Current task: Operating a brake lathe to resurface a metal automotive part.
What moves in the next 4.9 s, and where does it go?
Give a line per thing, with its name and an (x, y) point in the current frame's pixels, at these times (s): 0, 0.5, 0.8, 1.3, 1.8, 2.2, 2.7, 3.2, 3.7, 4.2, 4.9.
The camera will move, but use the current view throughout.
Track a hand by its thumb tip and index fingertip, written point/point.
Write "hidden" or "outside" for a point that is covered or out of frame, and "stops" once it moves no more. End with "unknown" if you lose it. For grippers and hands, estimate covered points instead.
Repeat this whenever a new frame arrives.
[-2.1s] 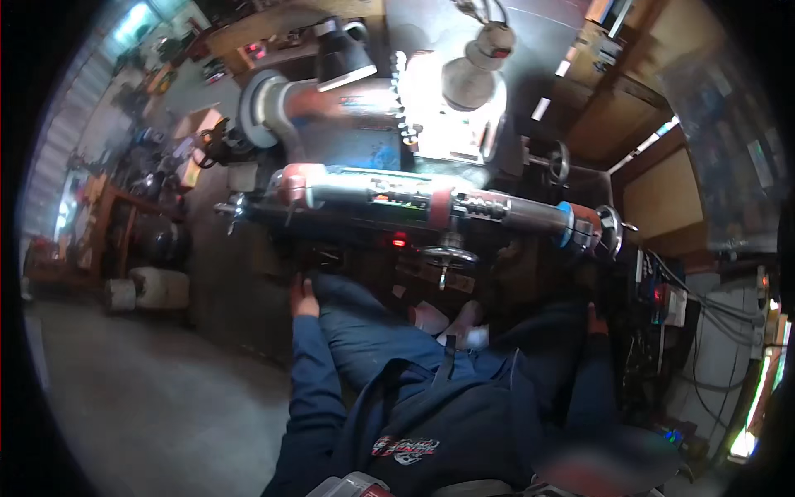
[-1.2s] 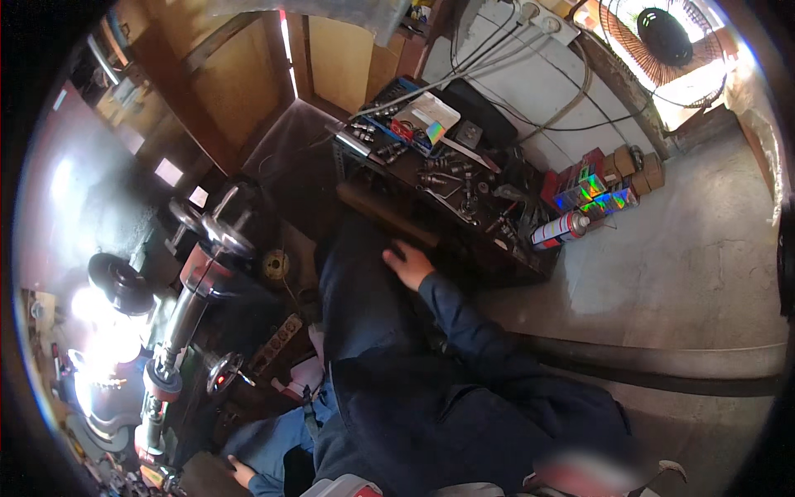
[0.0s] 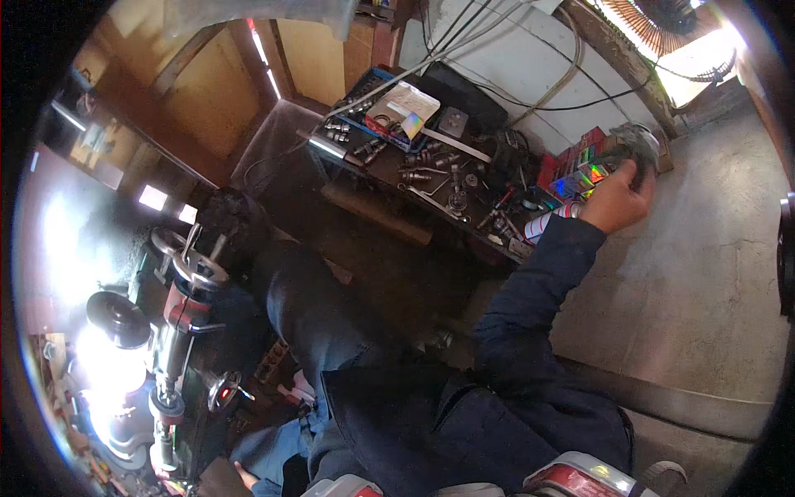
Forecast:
dark gray rag: (637, 147) (508, 161) (508, 161) hidden hidden hidden hidden hidden hidden hidden hidden
thin bent metal wrench: hidden hidden hidden hidden hidden hidden (239, 420) (196, 442) (177, 426) (168, 424) (182, 421)
chrome spindle handwheel: (200, 270) (200, 270) (200, 270) (200, 270) (200, 270) (200, 270) (200, 270) (233, 205) (222, 237) (214, 244) (211, 251)
left hand: (226, 441)/(224, 454) (227, 426)/(225, 440) (226, 452)/(230, 466) (257, 446)/(246, 459) (260, 451)/(252, 458) (241, 412)/(243, 404) (233, 424)/(233, 412) (185, 432)/(185, 430) (167, 415)/(167, 413) (169, 415)/(167, 414) (179, 415)/(179, 413)
right hand: (631, 159)/(638, 159) (530, 206)/(534, 208) (495, 211)/(498, 214) (485, 180)/(490, 182) (486, 146)/(493, 142) (296, 276)/(294, 271) (243, 413)/(236, 410) (193, 216)/(199, 201) (191, 242)/(186, 227) stops

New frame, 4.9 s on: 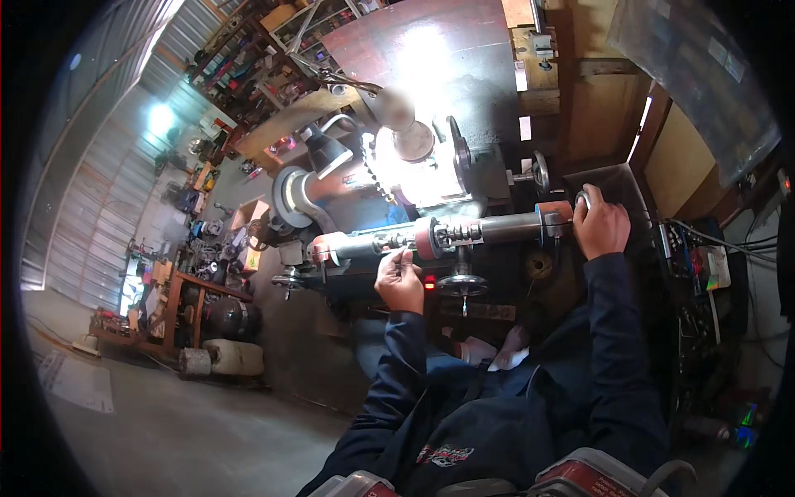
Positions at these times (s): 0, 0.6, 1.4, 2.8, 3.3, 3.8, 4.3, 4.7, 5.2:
thin bent metal wrench: (401, 257) (414, 261) (389, 250) (445, 262) (454, 309) (443, 205) (419, 202) (420, 206) (465, 151)
left hand: (407, 252)/(407, 251) (412, 257)/(415, 259) (398, 242)/(399, 240) (416, 259)/(420, 260) (446, 283)/(451, 282) (434, 259)/(430, 257) (446, 252)/(440, 249) stops
right hand: (583, 200)/(589, 188) (589, 219)/(597, 197) (581, 238)/(595, 222) (588, 206)/(599, 184) (537, 295)/(543, 285) (435, 230)/(435, 226) (413, 199)/(424, 194) (417, 203)/(423, 200) (466, 168)/(458, 158)

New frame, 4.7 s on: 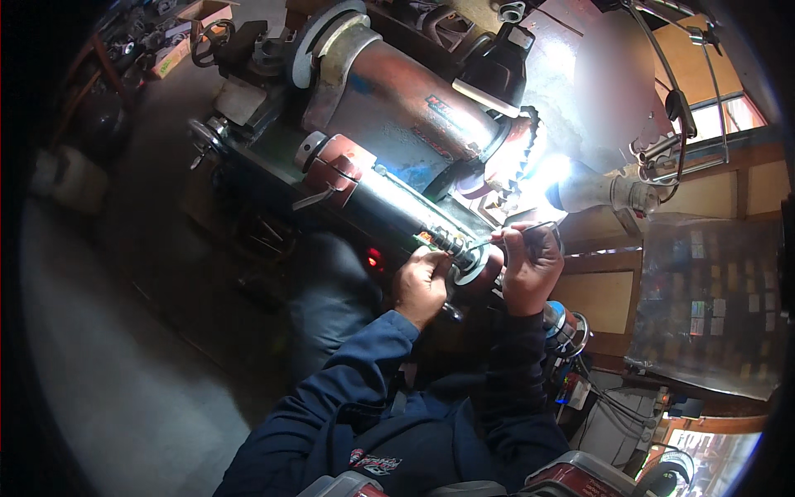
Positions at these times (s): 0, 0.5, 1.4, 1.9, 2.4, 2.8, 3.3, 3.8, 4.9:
thin bent metal wrench: (507, 234) (615, 271) (581, 419) (579, 310) (498, 270) (498, 267) (490, 275) (495, 288) (499, 276)
left hand: (448, 261)/(446, 257) (445, 263)/(444, 262) (445, 266)/(439, 265) (412, 236)/(406, 232) (410, 248)/(402, 242) (426, 257)/(419, 250) (426, 263)/(422, 254) (447, 266)/(481, 236) (440, 262)/(464, 240)
right hand: (511, 230)/(514, 229) (605, 282)/(599, 260) (582, 418)/(582, 413) (579, 324)/(584, 306) (507, 262)/(506, 258) (507, 258)/(507, 258) (494, 278)/(495, 273) (502, 282)/(497, 276) (509, 251)/(503, 225)

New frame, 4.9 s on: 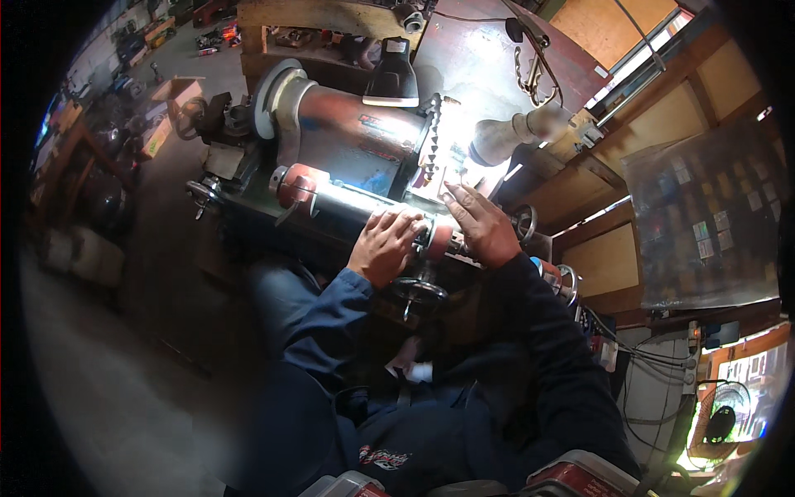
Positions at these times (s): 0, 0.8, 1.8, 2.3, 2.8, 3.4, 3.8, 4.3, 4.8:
thin bent metal wrench: (457, 244) (464, 261) (477, 271) (467, 251) (462, 247) (454, 244) (458, 210) (471, 220) (470, 239)
left hand: (409, 249)/(421, 223) (405, 250)/(420, 228) (415, 201)/(412, 201) (284, 193)/(282, 184) (258, 191)/(256, 184) (276, 248)/(260, 234) (294, 307)/(259, 286) (275, 297)/(269, 290) (281, 296)/(276, 300)
right hand: (461, 220)/(445, 198) (461, 239)/(463, 236) (465, 281)/(458, 276) (471, 252)/(469, 248) (459, 248)/(460, 255) (459, 255)/(462, 251) (468, 236)/(465, 231) (478, 230)/(478, 227) (470, 242)/(474, 240)

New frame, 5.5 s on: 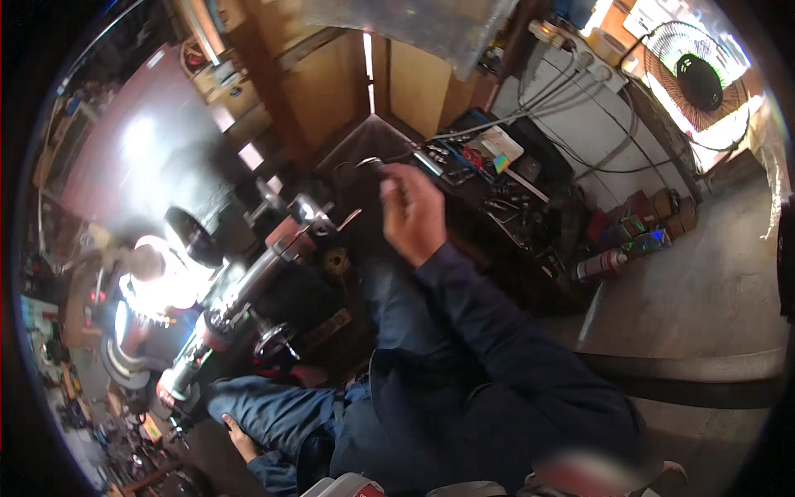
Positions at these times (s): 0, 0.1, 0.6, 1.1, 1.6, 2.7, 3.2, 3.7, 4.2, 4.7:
thin bent metal wrench: (371, 163) (462, 177) hidden hidden hidden hidden hidden hidden hidden hidden
round metal end knob: (167, 395) (167, 395) (167, 395) (167, 395) (167, 395) (167, 395) (167, 395) (190, 358) hidden hidden
left hand: (226, 410)/(225, 413) (225, 408)/(228, 413) (214, 403)/(199, 403) (232, 381)/(217, 394) (231, 390)/(215, 403) (237, 377)/(207, 389) (219, 400)/(217, 412) (186, 376)/(191, 358) (174, 401)/(175, 369) (156, 382)/(160, 357)
right hand: (397, 189)/(391, 176) (469, 184)/(470, 177) (436, 228)/(442, 224) (584, 24)/(588, 26) (599, 13)/(603, 13) (419, 220)/(418, 200) (414, 224)/(413, 214) (145, 395)/(141, 375) (191, 391)/(190, 380) (178, 369)/(182, 357)

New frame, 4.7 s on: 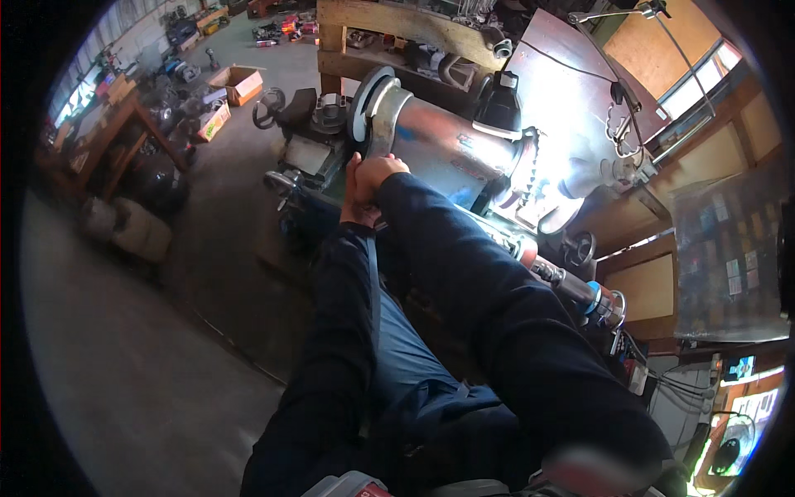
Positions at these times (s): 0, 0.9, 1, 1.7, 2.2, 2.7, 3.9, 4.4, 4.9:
steel cylindrical fixture with red collar: (527, 253) (527, 253) (527, 253) (511, 256) (502, 253) (508, 254) (509, 253) (508, 255) (561, 270)
round metal end knob: hidden hidden hidden (348, 188) (322, 187) (337, 189) (328, 181) (336, 184) (343, 186)
left hand: (348, 158)/(389, 162) (341, 142)/(381, 153) (338, 145)/(377, 155) (357, 169)/(359, 180) (349, 165)/(348, 185) (356, 172)/(355, 177) (347, 149)/(349, 180) (361, 165)/(355, 178) (353, 169)/(361, 175)
right hand: (359, 180)/(372, 182) (356, 168)/(360, 147) (354, 178)/(355, 155) (477, 258)/(485, 237) (479, 250)/(482, 241) (480, 255)/(485, 242) (475, 254)/(483, 242) (480, 254)/(487, 243) (608, 240)/(624, 227)

